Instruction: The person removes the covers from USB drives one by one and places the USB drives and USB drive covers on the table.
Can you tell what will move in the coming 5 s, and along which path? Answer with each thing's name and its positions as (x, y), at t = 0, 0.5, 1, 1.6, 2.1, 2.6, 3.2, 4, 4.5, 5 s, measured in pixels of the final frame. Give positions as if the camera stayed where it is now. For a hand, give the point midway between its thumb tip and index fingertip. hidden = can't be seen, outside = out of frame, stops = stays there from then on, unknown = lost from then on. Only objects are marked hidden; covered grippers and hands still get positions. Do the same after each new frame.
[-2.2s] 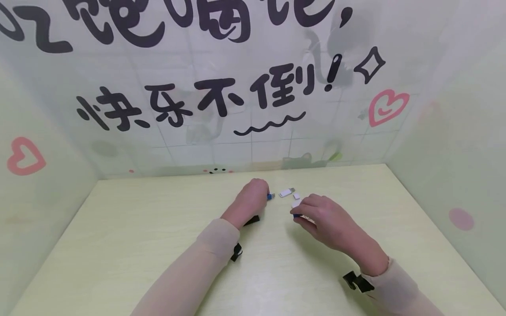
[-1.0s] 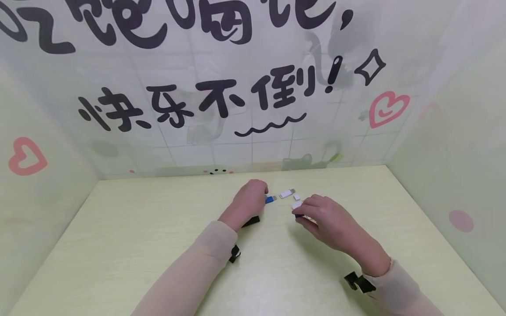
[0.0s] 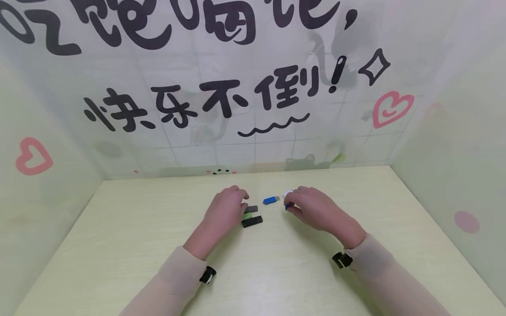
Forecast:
left hand: (240, 202) (228, 210) (220, 216) (212, 221) (210, 221) (211, 219) (213, 217) (214, 224) stops

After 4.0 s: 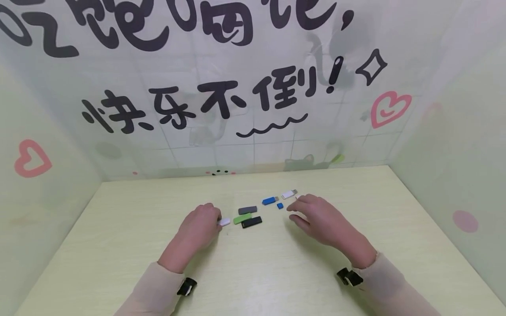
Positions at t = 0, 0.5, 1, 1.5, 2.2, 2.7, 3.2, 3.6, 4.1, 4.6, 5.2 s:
white USB drive: (224, 222) (223, 222) (223, 224) (222, 224) (225, 221) (237, 221) (247, 223) (252, 226) stops
left hand: (213, 225) (212, 225) (212, 226) (213, 227) (216, 224) (228, 224) (239, 226) (244, 228) stops
right hand: (282, 216) (282, 217) (282, 218) (280, 220) (278, 221) (271, 223) (259, 223) (251, 226) (251, 230) stops

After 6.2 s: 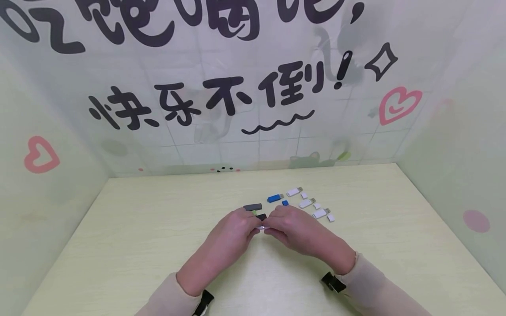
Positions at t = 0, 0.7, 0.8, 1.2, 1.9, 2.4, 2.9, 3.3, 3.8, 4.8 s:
white USB drive: (260, 227) (260, 226) (259, 225) (258, 224) (257, 221) (259, 219) (267, 214) (274, 211) (281, 209) (289, 210)
white USB cap: hidden (267, 226) (266, 225) (268, 223) (275, 221) (290, 221) (298, 223) (301, 223) (304, 223) (306, 221)
left hand: (254, 230) (253, 228) (253, 228) (250, 226) (249, 224) (250, 221) (258, 216) (265, 212) (271, 209) (278, 208)
right hand: (257, 231) (258, 229) (257, 228) (258, 226) (267, 223) (282, 225) (290, 225) (294, 226) (297, 225) (298, 224)

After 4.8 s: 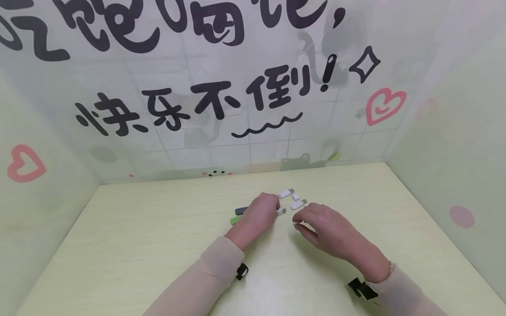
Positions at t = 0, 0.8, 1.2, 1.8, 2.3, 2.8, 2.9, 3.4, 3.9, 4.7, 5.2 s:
white USB cap: (296, 222) (296, 223) (296, 224) (296, 223) (295, 219) (293, 216) (292, 216) (288, 215) stops
left hand: (270, 210) (269, 212) (269, 211) (265, 209) (256, 213) (244, 219) (241, 221) (230, 225) (228, 228) stops
right hand: (289, 226) (289, 226) (288, 226) (288, 226) (287, 222) (285, 219) (284, 219) (282, 218) stops

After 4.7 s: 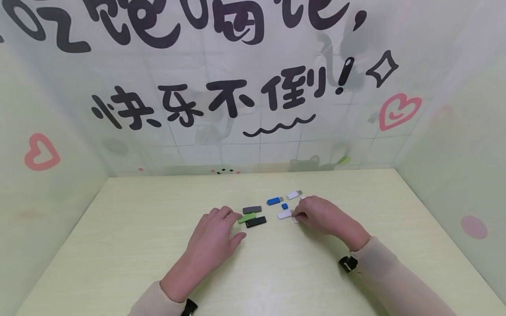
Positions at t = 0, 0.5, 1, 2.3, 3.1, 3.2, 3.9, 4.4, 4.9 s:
gray USB drive: (252, 210) (252, 210) (252, 210) (252, 210) (262, 209) (262, 208) (260, 204) stops
left hand: (235, 227) (235, 227) (237, 221) (249, 205) stops

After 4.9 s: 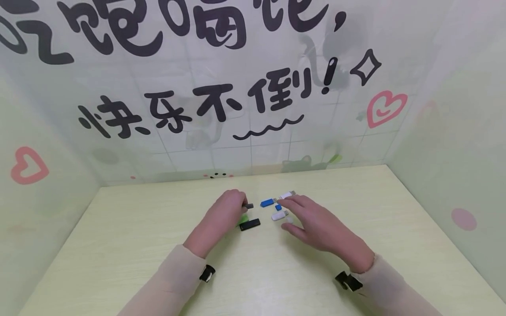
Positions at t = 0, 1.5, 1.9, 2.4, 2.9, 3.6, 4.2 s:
gray USB drive: (249, 206) (259, 227) stops
left hand: (240, 209) (250, 230) (250, 231) (250, 232) stops
right hand: (273, 215) (253, 230) (254, 233) stops

